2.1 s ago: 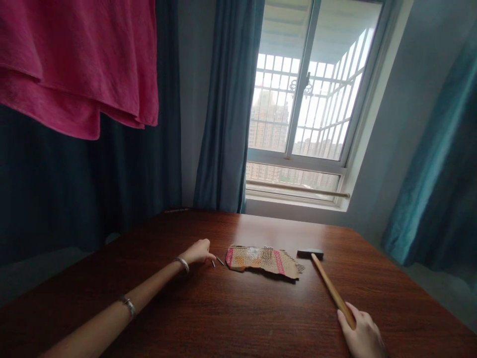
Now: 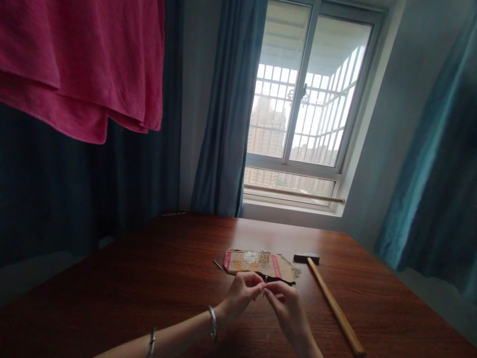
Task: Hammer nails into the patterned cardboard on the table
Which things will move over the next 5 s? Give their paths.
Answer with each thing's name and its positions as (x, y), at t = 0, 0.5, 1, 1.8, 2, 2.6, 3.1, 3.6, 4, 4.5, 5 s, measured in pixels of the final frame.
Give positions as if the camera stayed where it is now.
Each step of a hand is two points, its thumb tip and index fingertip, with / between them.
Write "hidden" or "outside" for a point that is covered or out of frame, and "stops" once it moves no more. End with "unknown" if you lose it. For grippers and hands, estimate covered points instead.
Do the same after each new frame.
metal nail: (265, 285) (267, 286) (273, 262) (272, 255) stops
left hand: (267, 286)/(265, 289) (271, 286)/(269, 293) (262, 263)/(264, 269) (257, 241)/(260, 240) (260, 239)/(263, 241) (269, 254)/(270, 249) (270, 254)/(271, 253) stops
right hand: (266, 289)/(261, 290) (269, 286)/(267, 291) (275, 259)/(273, 260) (275, 254)/(272, 255) (274, 255)/(271, 256) (273, 256)/(270, 256) (273, 258)/(270, 260) (273, 258)/(270, 260) (273, 259)/(269, 260) (338, 302)/(334, 293) unknown

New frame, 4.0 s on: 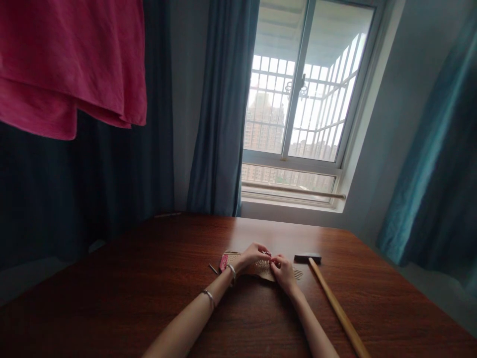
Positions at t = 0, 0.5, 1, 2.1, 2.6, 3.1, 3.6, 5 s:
wooden-handled hammer: (330, 297) (330, 297) hidden (294, 273) (292, 274) (291, 274) (289, 272) (329, 286)
left hand: (271, 258)/(271, 256) (269, 258)/(270, 257) (268, 259)/(270, 257) (269, 259)/(270, 257) (268, 260)/(269, 259) (268, 260)/(269, 259) (268, 260)/(270, 259) (259, 235)/(264, 236)
right hand: (271, 262)/(268, 263) (343, 307)/(338, 297) unknown

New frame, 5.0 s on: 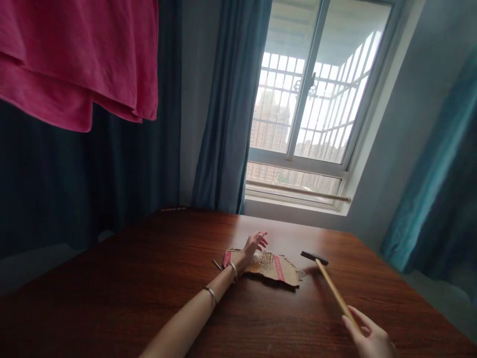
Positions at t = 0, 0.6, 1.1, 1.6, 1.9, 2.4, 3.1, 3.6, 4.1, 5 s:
wooden-handled hammer: (334, 289) (335, 292) (336, 294) (338, 301) stops
metal nail: (217, 265) (217, 265) (217, 265) (217, 265) (217, 268) (230, 255) (267, 256) (279, 251) (276, 256) (275, 257)
left hand: (264, 234)/(269, 235) (251, 222)/(255, 224) (237, 239)/(235, 241) (219, 265)/(215, 265) (214, 268)/(214, 264) (231, 260)/(229, 263) (269, 258)/(270, 260) (265, 234)/(268, 235) (271, 245)/(272, 241) (276, 257)/(276, 256)
right hand: (348, 317)/(349, 311) (350, 319)/(353, 315) (352, 322)/(352, 317) (352, 328)/(351, 324) (355, 331)/(355, 319) (315, 302)/(309, 293) (272, 256)/(267, 254) (281, 251)/(277, 249) (278, 256)/(274, 253) (280, 259)/(276, 255)

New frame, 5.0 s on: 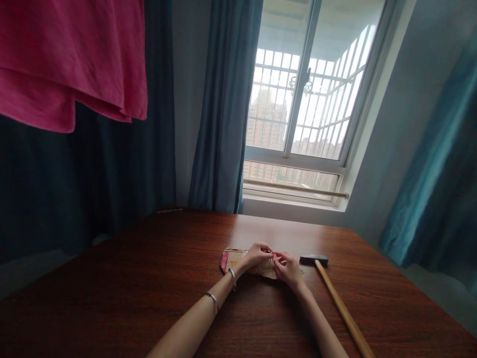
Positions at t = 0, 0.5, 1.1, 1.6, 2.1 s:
wooden-handled hammer: (336, 297) (336, 297) (311, 274) (297, 273) (296, 271)
right hand: (278, 258)/(274, 254) (341, 310)/(346, 296) (318, 298)/(312, 279) (306, 302)/(300, 275) (307, 302)/(298, 273)

